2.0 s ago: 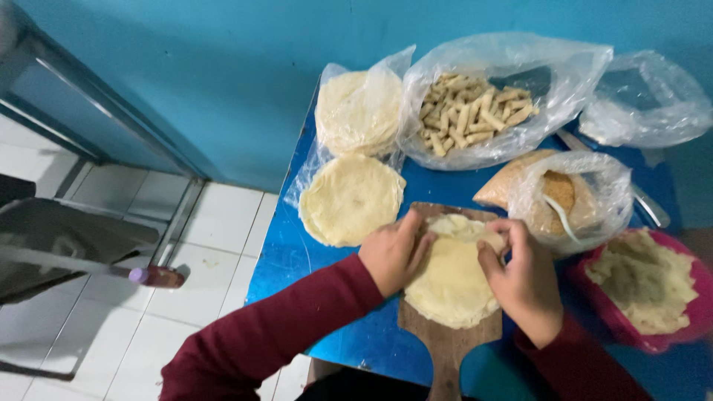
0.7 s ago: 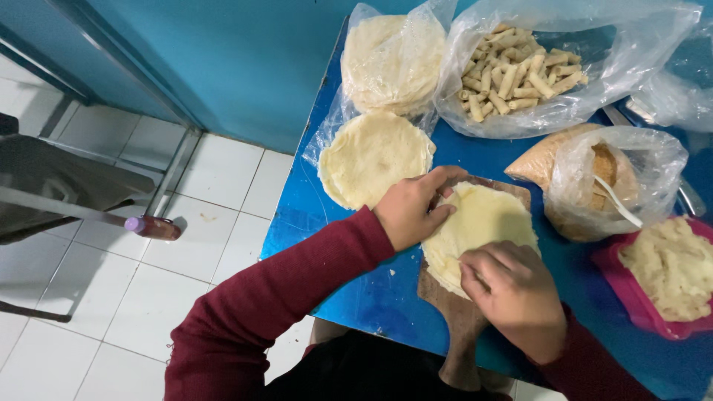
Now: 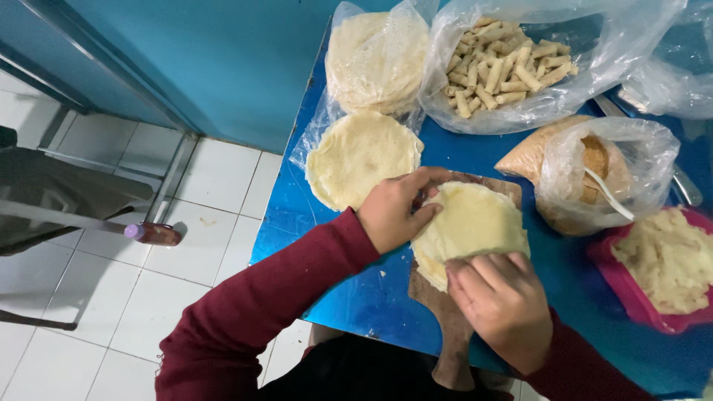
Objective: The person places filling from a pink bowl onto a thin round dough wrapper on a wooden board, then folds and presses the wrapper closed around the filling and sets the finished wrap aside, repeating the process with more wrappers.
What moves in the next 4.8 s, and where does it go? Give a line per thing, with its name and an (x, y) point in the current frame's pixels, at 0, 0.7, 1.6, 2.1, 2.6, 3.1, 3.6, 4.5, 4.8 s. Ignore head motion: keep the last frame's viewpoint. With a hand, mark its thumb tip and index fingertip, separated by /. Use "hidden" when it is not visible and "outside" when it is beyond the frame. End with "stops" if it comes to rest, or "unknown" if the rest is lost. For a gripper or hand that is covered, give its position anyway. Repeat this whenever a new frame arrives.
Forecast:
thin round dough wrapper: (362, 158) (362, 158) (362, 158) (362, 158) (362, 158) (360, 144) (331, 124) (515, 249) (507, 236)
left hand: (435, 210)/(448, 175) (458, 260)/(470, 209) (433, 219)/(427, 211) (432, 206)/(431, 202) (419, 182)/(422, 171) (394, 172)/(388, 168) (291, 90)/(319, 85) (462, 223)/(468, 194) (455, 225)/(482, 219)
right hand: (449, 277)/(450, 267) (462, 258)/(468, 248) (498, 228)/(507, 225) (502, 222)/(511, 221) (503, 219)/(512, 214) (498, 223)/(511, 211) (499, 221)/(509, 206) (554, 249)/(565, 215) (567, 214)/(563, 201)

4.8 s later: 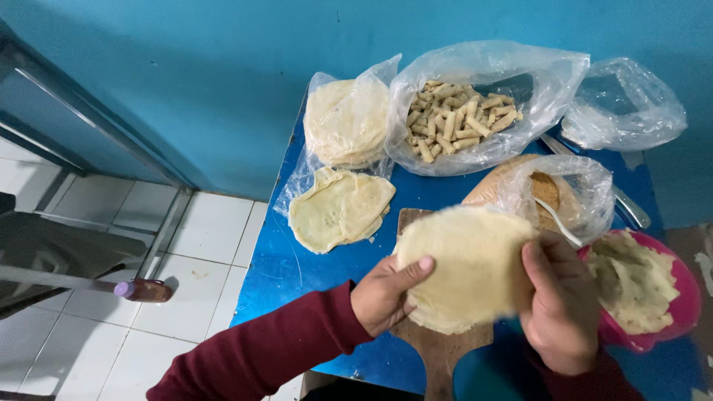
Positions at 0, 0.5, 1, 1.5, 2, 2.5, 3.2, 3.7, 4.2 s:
thin round dough wrapper: (468, 265) (435, 244) (436, 242) (430, 248) (420, 243) (356, 181) (372, 194) (408, 223) (418, 232)
thin round dough wrapper: hidden hidden hidden hidden (501, 249) (454, 273) (425, 277) (410, 305) (410, 305)
left hand: (427, 259)/(454, 252) (396, 235)/(446, 233) (436, 283)/(448, 242) (435, 280)/(447, 239) (388, 248)/(413, 208) (334, 194)/(337, 159) (353, 204)/(363, 169) (383, 220)/(406, 200) (405, 242)/(435, 232)
right hand: (526, 242)/(523, 230) (431, 299)/(436, 281) (446, 287)/(447, 274) (484, 265)/(479, 256) (562, 221)/(540, 214) (535, 227)/(521, 216) (461, 248)/(456, 226) (474, 229)/(483, 218) (429, 273)/(430, 262)

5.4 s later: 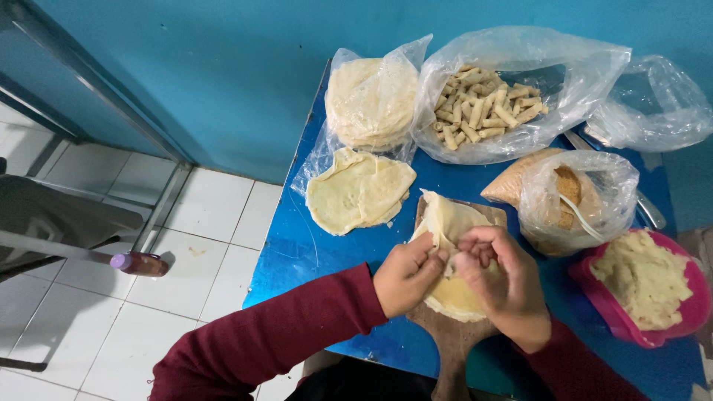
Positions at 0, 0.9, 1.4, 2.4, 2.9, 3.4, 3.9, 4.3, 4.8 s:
thin round dough wrapper: (448, 223) (447, 234) (453, 245) (372, 310) (307, 290) (326, 274) (409, 183) (402, 184) (451, 222)
thin round dough wrapper: hidden hidden hidden (477, 310) (490, 277) (458, 262) (449, 275) (461, 300) (461, 300)
left hand: (445, 256)/(453, 250) (454, 265)/(447, 249) (452, 294)/(467, 267) (318, 293)/(361, 271) (258, 290)/(294, 258) (278, 264)/(320, 239) (367, 163)/(403, 149) (369, 166)/(400, 156) (415, 214)/(463, 212)
right hand: (460, 260)/(466, 245) (471, 259)/(473, 236) (450, 285)/(450, 274) (546, 264)/(531, 262) (533, 224)/(518, 220) (475, 229)/(469, 202) (453, 259)/(448, 242) (439, 300)/(429, 239) (447, 278)/(456, 256)

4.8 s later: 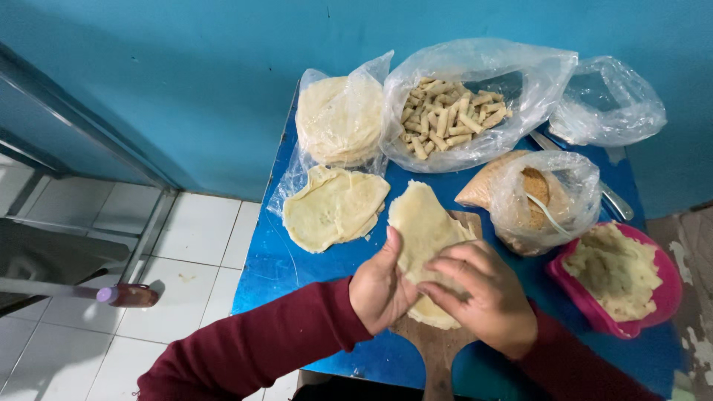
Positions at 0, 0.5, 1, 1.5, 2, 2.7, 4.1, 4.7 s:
thin round dough wrapper: (426, 231) (425, 239) (431, 238) (432, 248) (362, 222) (368, 199) (423, 228) (428, 239)
thin round dough wrapper: hidden hidden hidden (478, 221) (541, 213) (436, 271) (436, 300) (436, 300)
left hand: (389, 225)/(437, 219) (424, 288)/(429, 217) (426, 259)/(439, 228) (412, 249)/(434, 219) (347, 198)/(374, 183) (343, 195)/(352, 172) (416, 271)/(402, 191) (417, 278)/(416, 200)
right hand: (426, 286)/(432, 264) (451, 271)/(452, 261) (440, 270)/(460, 257) (507, 217)/(483, 204) (562, 200)/(544, 183) (448, 241)/(444, 217) (438, 265)/(435, 244) (434, 272)/(440, 236)

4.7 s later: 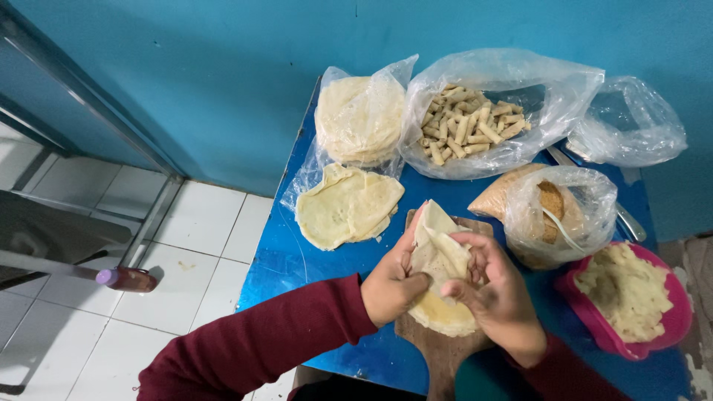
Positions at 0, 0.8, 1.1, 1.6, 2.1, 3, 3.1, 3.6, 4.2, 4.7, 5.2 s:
thin round dough wrapper: (439, 245) (432, 236) (392, 208) (382, 194) (389, 199) (393, 202) (394, 201) (391, 201) (391, 201) (393, 201) (423, 231)
thin round dough wrapper: hidden (504, 240) (556, 225) (441, 283) (445, 279) (440, 281) (440, 283) (439, 280) (445, 271) (447, 271) (447, 283)
left hand: (425, 284)/(431, 205) (403, 254)/(429, 204) (371, 218)/(387, 168) (362, 179)/(376, 168) (367, 182)/(385, 170) (371, 184)/(389, 175) (371, 185)/(388, 178) (368, 181)/(386, 174) (372, 183)/(389, 172) (374, 181)/(388, 177) (412, 219)/(432, 204)
right hand: (443, 278)/(451, 244) (555, 212)/(521, 202) (617, 204)/(592, 195) (457, 252)/(450, 239) (468, 237)/(469, 214) (429, 250)/(429, 240) (429, 247)/(429, 236) (426, 249)/(424, 241) (450, 322)/(450, 308) (450, 317)/(452, 310) (461, 303)/(464, 269)

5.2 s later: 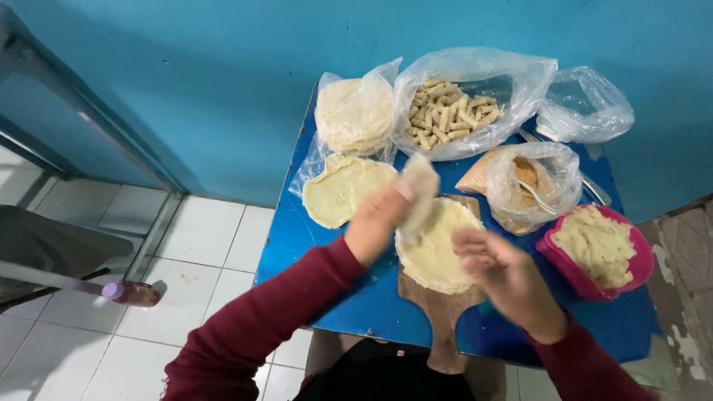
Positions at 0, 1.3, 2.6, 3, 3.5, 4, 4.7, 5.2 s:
thin round dough wrapper: (417, 198) (445, 244) (437, 249) stops
wrinkled dough wrapper: (343, 190) (343, 190) (343, 190) (363, 169) (358, 162) (415, 171) (464, 178) (453, 204)
left hand: (407, 194)/(423, 182) (424, 236)/(415, 235) (445, 296)/(435, 221) (365, 222)/(353, 199) (334, 151)/(347, 155) (387, 168)/(401, 160) (439, 215)/(441, 210) (366, 168)/(378, 166)
right hand: (455, 261)/(455, 235) (459, 234)/(460, 205) (435, 293)/(437, 223) (431, 294)/(432, 226) (431, 290)/(429, 226) (445, 258)/(447, 224) (445, 231)/(452, 194) (470, 216)/(449, 203)

